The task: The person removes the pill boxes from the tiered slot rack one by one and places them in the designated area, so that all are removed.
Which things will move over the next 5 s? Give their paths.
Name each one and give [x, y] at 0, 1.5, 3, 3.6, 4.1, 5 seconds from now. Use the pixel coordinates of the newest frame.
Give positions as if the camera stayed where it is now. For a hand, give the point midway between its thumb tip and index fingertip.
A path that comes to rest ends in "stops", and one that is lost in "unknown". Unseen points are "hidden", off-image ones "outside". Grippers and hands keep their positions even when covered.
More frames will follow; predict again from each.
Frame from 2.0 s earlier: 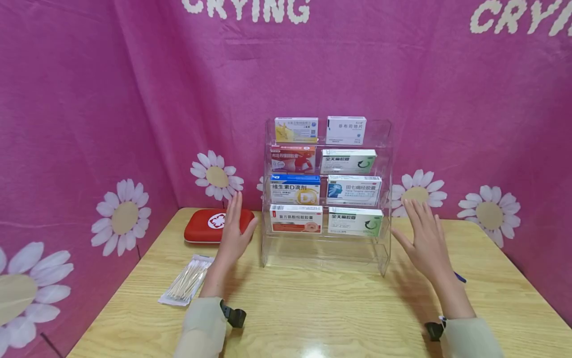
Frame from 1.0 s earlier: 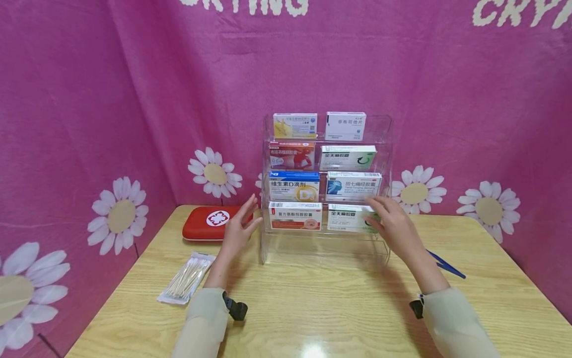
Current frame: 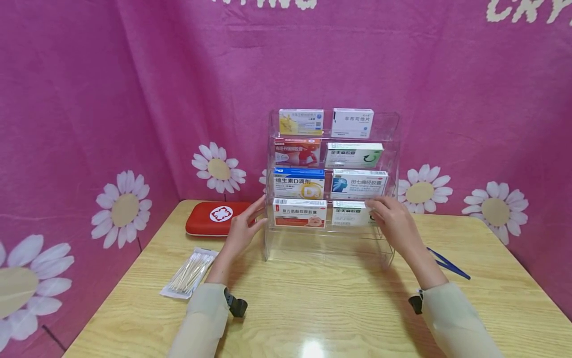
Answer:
white and green pill box: [357, 214] [323, 217] [273, 274] [269, 274] [265, 281] [265, 282]
right hand: [368, 208] [344, 216] [284, 260] [284, 261] [281, 267] [307, 226]

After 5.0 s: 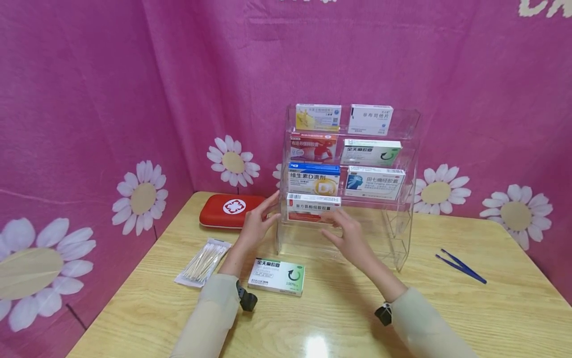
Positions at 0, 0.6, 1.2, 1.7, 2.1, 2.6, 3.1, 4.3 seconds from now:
white and red pill box: [314, 209] [313, 210] [320, 201] [331, 215] [333, 242] [339, 270] [338, 280] [336, 282]
right hand: [321, 222] [335, 204] [345, 199] [358, 215] [361, 237] [362, 259] [360, 266] [364, 256]

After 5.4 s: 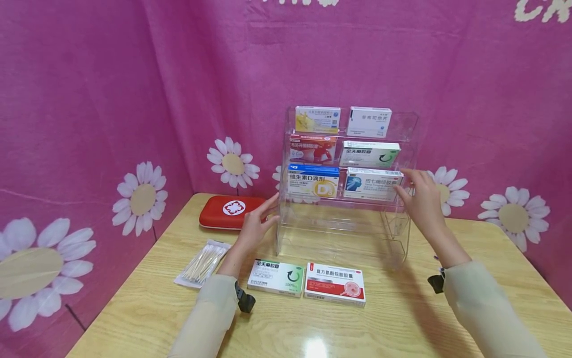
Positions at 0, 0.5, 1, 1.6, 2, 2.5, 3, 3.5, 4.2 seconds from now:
white pill box with blue head picture: [373, 185] [371, 184] [370, 184] [372, 181] [376, 175] [386, 171] [338, 230] [301, 290] [285, 311]
right hand: [396, 179] [391, 180] [390, 179] [393, 175] [399, 171] [410, 177] [363, 227] [327, 275] [314, 296]

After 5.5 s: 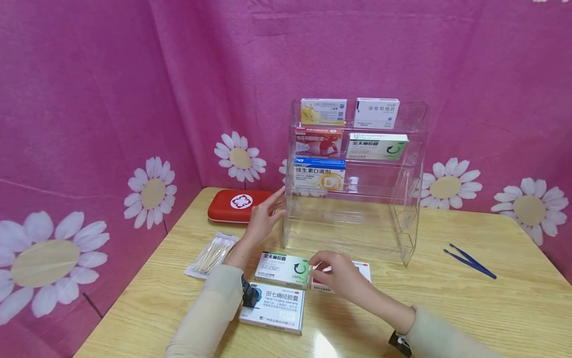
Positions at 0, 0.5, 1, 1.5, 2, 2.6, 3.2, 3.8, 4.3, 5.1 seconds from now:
blue and white vitamin D box: [320, 175] [320, 175] [320, 175] [319, 175] [320, 172] [329, 165] [341, 184] [340, 246] [345, 294] [342, 318]
right hand: [313, 265] [334, 192] [342, 168] [339, 170] [342, 166] [352, 162] [368, 188] [371, 245] [372, 284] [367, 301]

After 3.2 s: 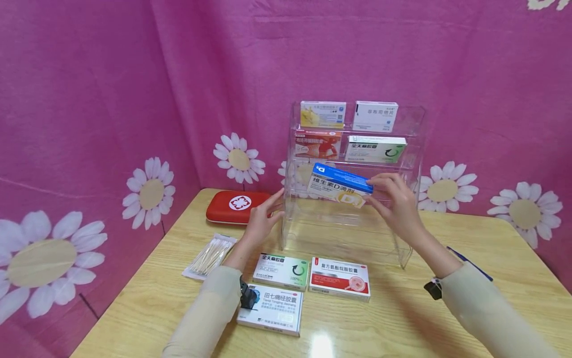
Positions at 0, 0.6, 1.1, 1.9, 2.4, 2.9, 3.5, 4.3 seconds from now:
blue and white vitamin D box: [340, 186] [339, 248] [343, 296] [340, 319] stops
right hand: [366, 190] [369, 247] [370, 286] [365, 303] [360, 304] [371, 286] [396, 174] [395, 147]

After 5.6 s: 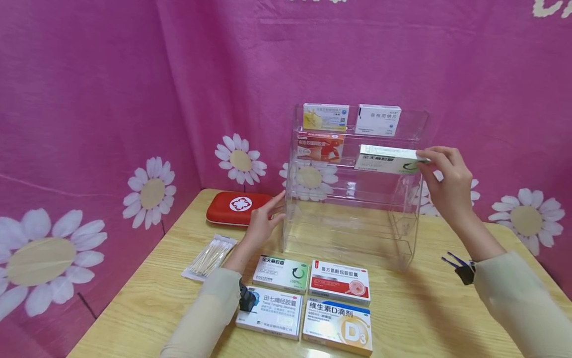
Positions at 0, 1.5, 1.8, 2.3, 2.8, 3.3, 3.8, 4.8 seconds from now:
white and green pill box: [391, 160] [409, 285] [407, 288] [408, 293] stops
right hand: [416, 159] [429, 274] [427, 277] [423, 280] [420, 282] [423, 274] [403, 221] [345, 144]

